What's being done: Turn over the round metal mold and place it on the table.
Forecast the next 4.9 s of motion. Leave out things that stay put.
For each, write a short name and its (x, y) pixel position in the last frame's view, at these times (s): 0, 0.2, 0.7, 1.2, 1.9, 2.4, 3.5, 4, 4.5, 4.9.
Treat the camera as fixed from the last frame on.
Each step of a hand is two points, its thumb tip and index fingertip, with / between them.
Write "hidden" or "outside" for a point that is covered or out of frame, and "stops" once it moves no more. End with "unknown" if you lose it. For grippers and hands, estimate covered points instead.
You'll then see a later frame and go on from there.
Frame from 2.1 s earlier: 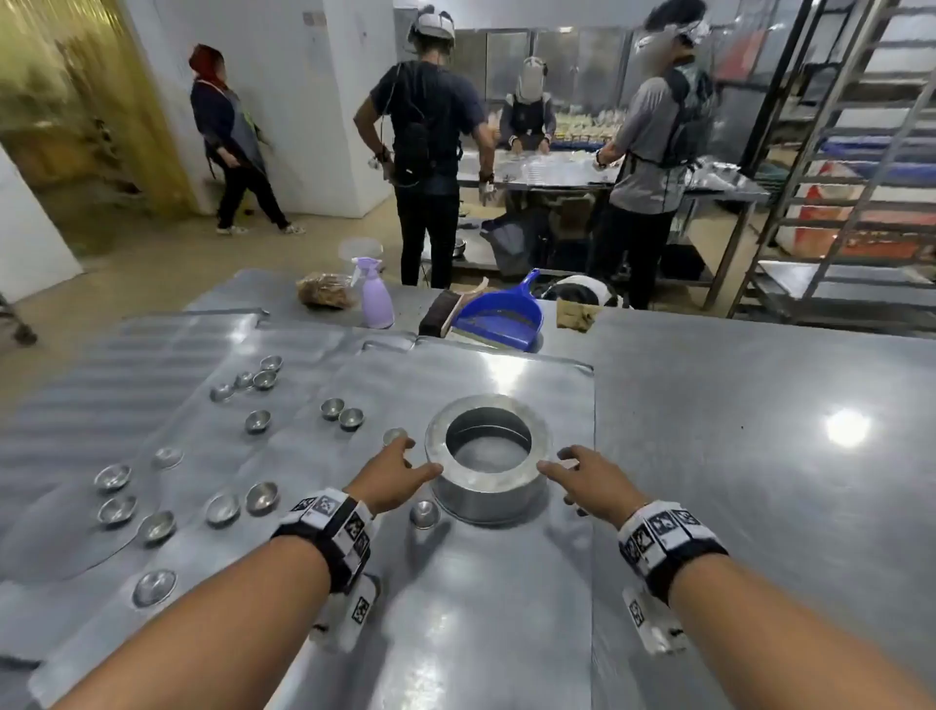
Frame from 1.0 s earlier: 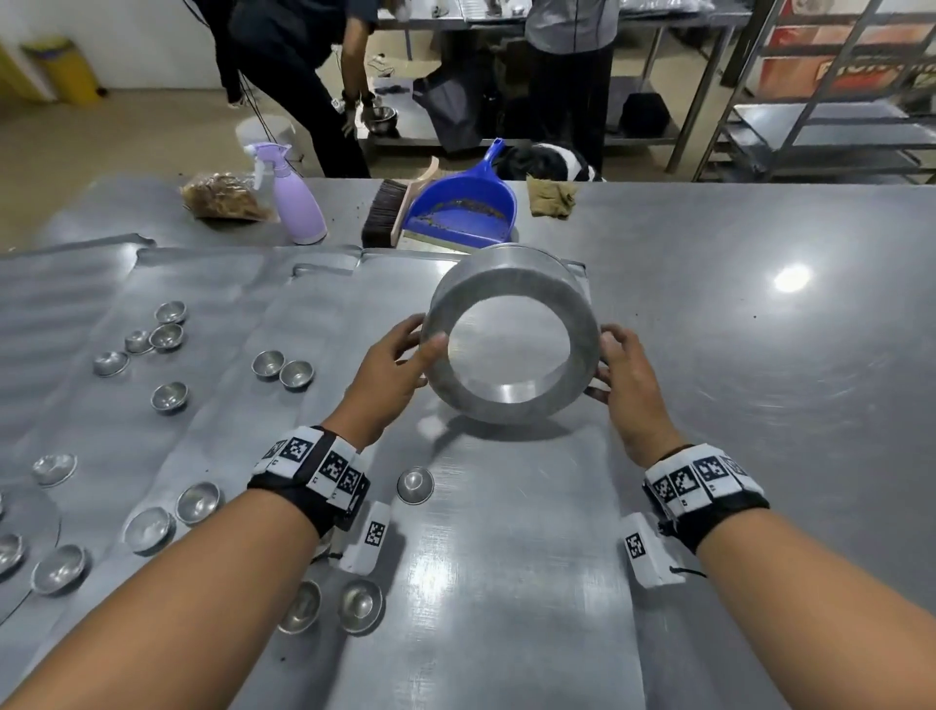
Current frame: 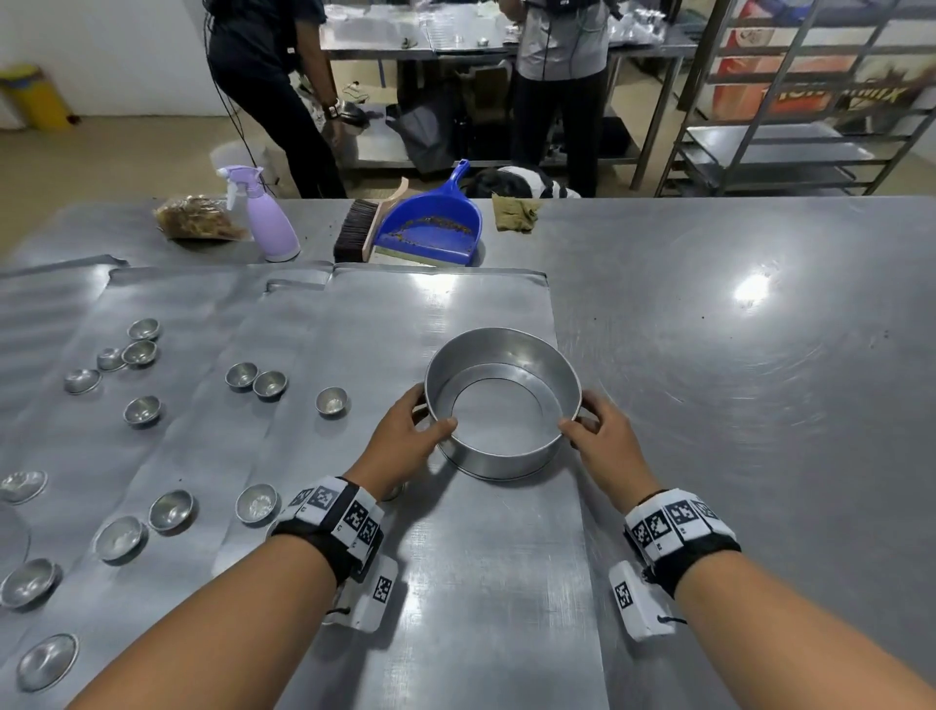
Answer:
flat round metal disc: (10, 539) (10, 539) (10, 539) (10, 539) (10, 539) (10, 539) outside outside stops
small metal cup: outside outside outside outside outside outside (28, 513) hidden hidden hidden
small metal cup: outside outside outside outside outside outside outside outside outside (31, 507)
left hand: (454, 420)/(446, 386) (455, 420)/(448, 387) (451, 420)/(433, 397) (418, 461)/(409, 456) (15, 664)/(12, 665) outside outside outside outside outside
right hand: (561, 423)/(565, 394) (561, 422)/(565, 394) (571, 415)/(578, 391) (524, 438)/(518, 431) (140, 592)/(152, 582) outside (8, 528)/(26, 515) outside outside (5, 512)/(30, 502)

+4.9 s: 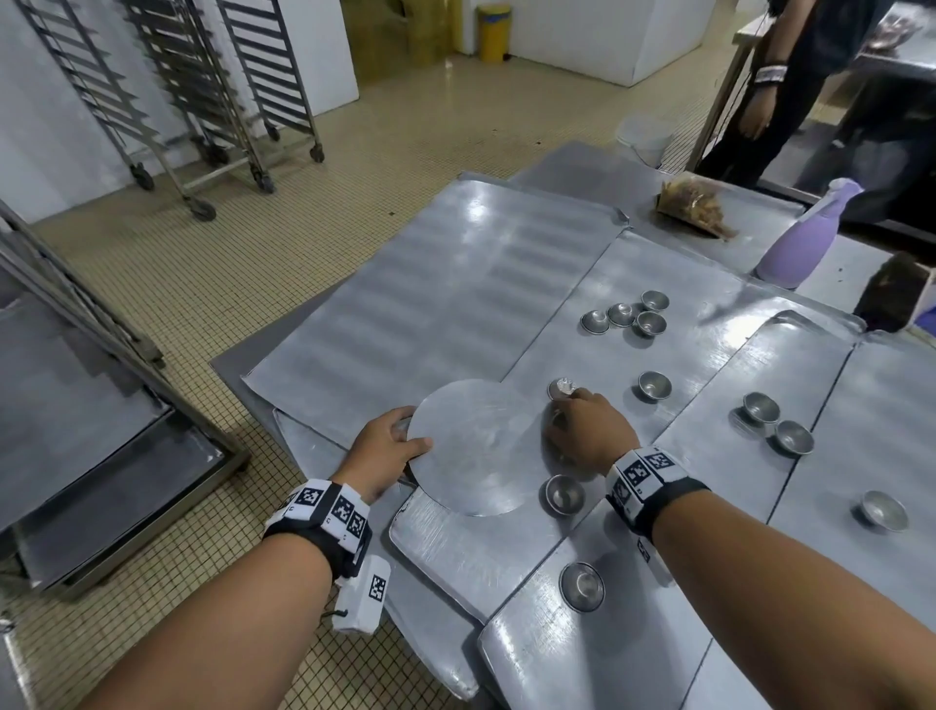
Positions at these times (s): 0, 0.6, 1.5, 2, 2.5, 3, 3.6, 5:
flat round metal disc: (477, 447) (439, 414) (470, 438) (628, 512) outside outside outside outside
left hand: (432, 440)/(424, 408) (377, 409)/(374, 388) (387, 447)/(375, 422) (544, 497)/(550, 455) outside outside outside outside
right hand: (555, 419)/(557, 415) (502, 393)/(528, 409) (570, 452)/(562, 455) (723, 540)/(740, 509) outside outside outside outside

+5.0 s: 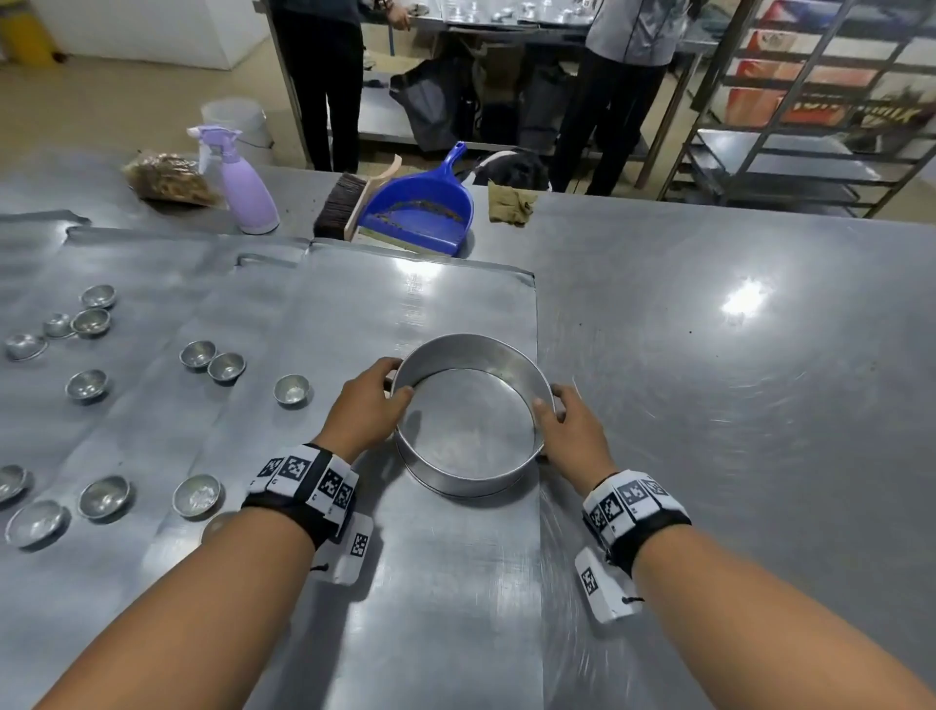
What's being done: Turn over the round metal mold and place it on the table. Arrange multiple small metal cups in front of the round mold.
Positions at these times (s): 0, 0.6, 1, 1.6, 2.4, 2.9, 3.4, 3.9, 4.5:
round metal mold: (471, 413) (620, 415) (693, 429) (691, 395) (681, 392) stops
flat round metal disc: (468, 425) (613, 424) (687, 436) (692, 402) stops
small metal cup: (205, 606) (205, 606) (205, 606) (205, 606) (205, 606) (205, 606) (206, 606) (332, 559) (619, 512)
small metal cup: (269, 603) (269, 603) (269, 603) (269, 603) (269, 603) (269, 603) (267, 603) (399, 560) (678, 525)
left hand: (412, 386)/(408, 364) (561, 408)/(557, 373) (654, 408)/(636, 381) (679, 370)/(649, 356) (450, 467)/(442, 473) (200, 621)/(187, 573) (218, 632)/(204, 579) (346, 582)/(335, 539) (643, 538)/(628, 494)
right hand: (537, 397)/(540, 388) (702, 412)/(701, 386) (781, 428)/(782, 411) (782, 383)/(783, 380) (550, 434)/(546, 434) (286, 594)/(291, 557) (262, 641)/(264, 605) (387, 593)/(396, 541) (666, 544)/(674, 507)

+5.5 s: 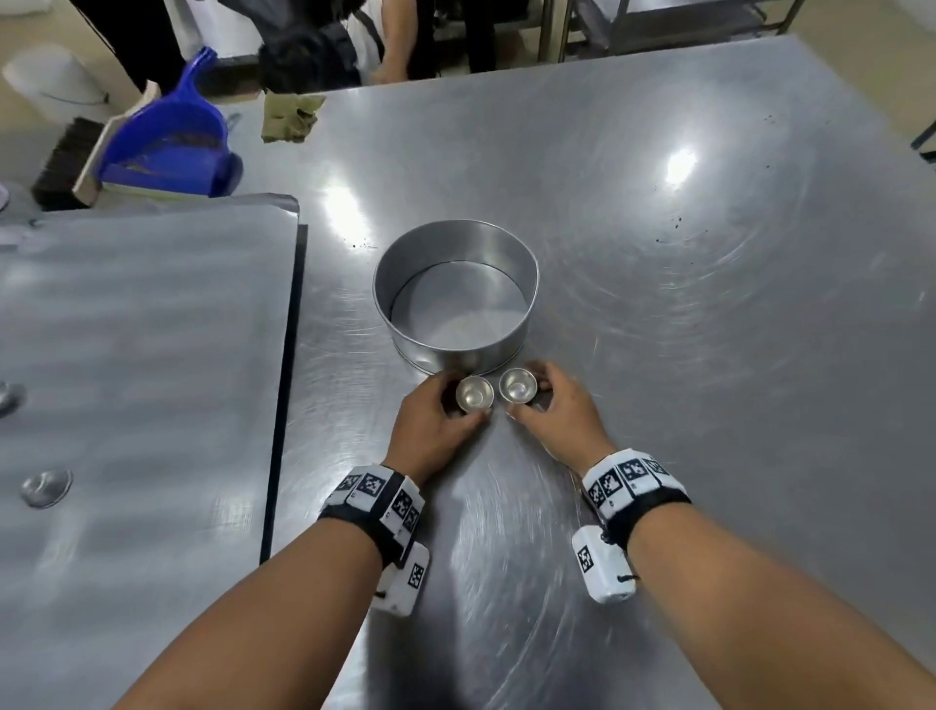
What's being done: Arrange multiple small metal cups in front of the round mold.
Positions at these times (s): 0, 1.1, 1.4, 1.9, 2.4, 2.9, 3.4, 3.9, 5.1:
small metal cup: (474, 392) (481, 386) (482, 387) (490, 381) stops
small metal cup: outside outside outside outside outside outside outside outside (370, 438)
small metal cup: (45, 487) (45, 487) (45, 487) (45, 487) (45, 487) (48, 484) (31, 501) (46, 515) (427, 428)
left hand: (495, 408)/(479, 386) (495, 401)/(481, 375) (492, 409)/(476, 379) (300, 446)/(292, 444) outside outside outside outside (380, 458)/(377, 431)
right hand: (509, 408)/(522, 377) (512, 403)/(521, 375) (509, 404)/(524, 371) (342, 408)/(348, 412) outside/(10, 512) (34, 505)/(49, 463) (8, 528)/(23, 487) (15, 550)/(40, 488) (407, 454)/(425, 411)

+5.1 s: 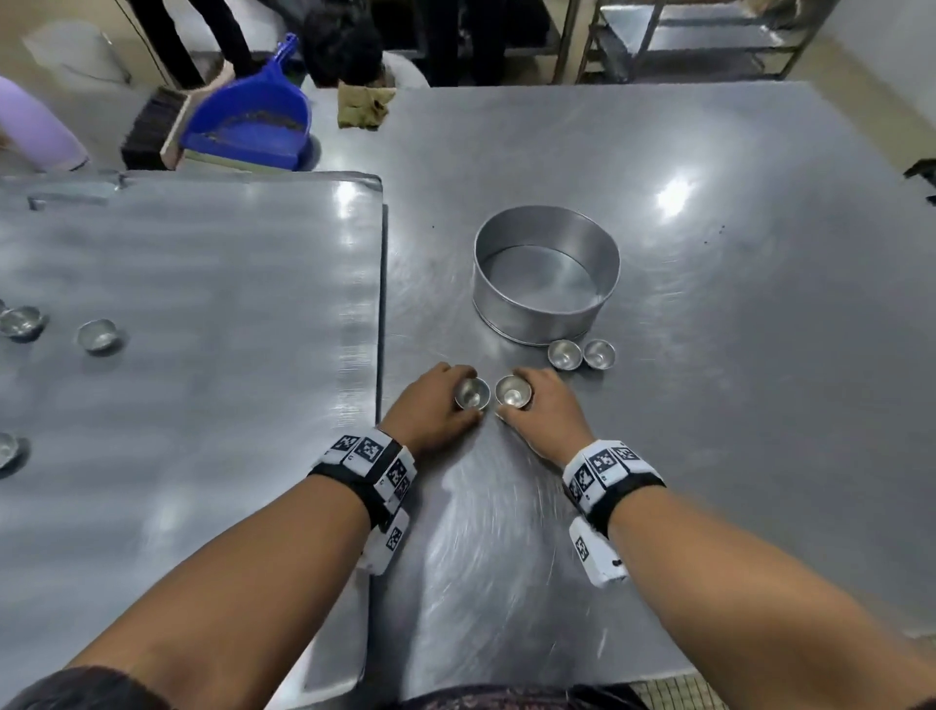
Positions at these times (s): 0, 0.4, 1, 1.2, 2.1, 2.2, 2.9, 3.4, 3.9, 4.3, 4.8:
small metal cup: (471, 392) (473, 382) (483, 365) (487, 360) (490, 357) stops
small metal cup: (512, 391) (513, 378) (521, 363) (524, 360) stops
small metal cup: (6, 451) (6, 451) (6, 451) (6, 451) (6, 451) (6, 451) (6, 451) (6, 451) outside outside (15, 478)
left hand: (489, 407)/(477, 386) (489, 398)/(469, 348) (493, 377)/(481, 359) (495, 372)/(483, 355) (496, 369)/(476, 333) (479, 367)/(460, 333) (36, 526)/(21, 519) outside outside outside outside
right hand: (501, 410)/(513, 374) (500, 393)/(519, 353) (515, 373)/(529, 348) (518, 367)/(529, 349) (512, 353)/(523, 336) (495, 347)/(500, 338) (118, 456)/(136, 440) outside outside outside (2, 498)/(12, 449)

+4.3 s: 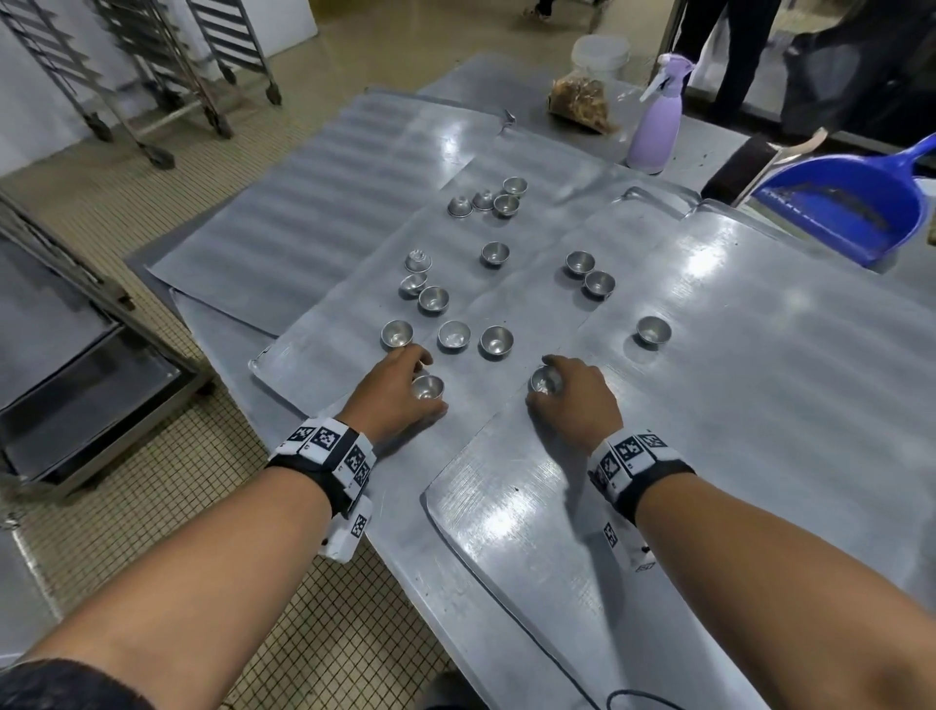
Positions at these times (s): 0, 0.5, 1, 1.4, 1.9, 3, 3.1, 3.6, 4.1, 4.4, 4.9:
small metal cup: (427, 388) (484, 391) (757, 499) outside outside outside outside outside hidden hidden hidden
small metal cup: (546, 382) (574, 410) (820, 526) outside outside outside outside outside hidden hidden hidden
left hand: (448, 408)/(431, 367) (502, 414)/(489, 375) (764, 527)/(752, 474) outside outside outside outside outside (599, 423)/(580, 405) (515, 367)/(509, 350) (515, 352)/(501, 315)
right hand: (534, 391)/(546, 357) (563, 419)/(574, 383) (786, 532)/(807, 486) outside outside outside outside outside (697, 435)/(697, 426) (646, 372)/(656, 355) (633, 343)/(653, 313)

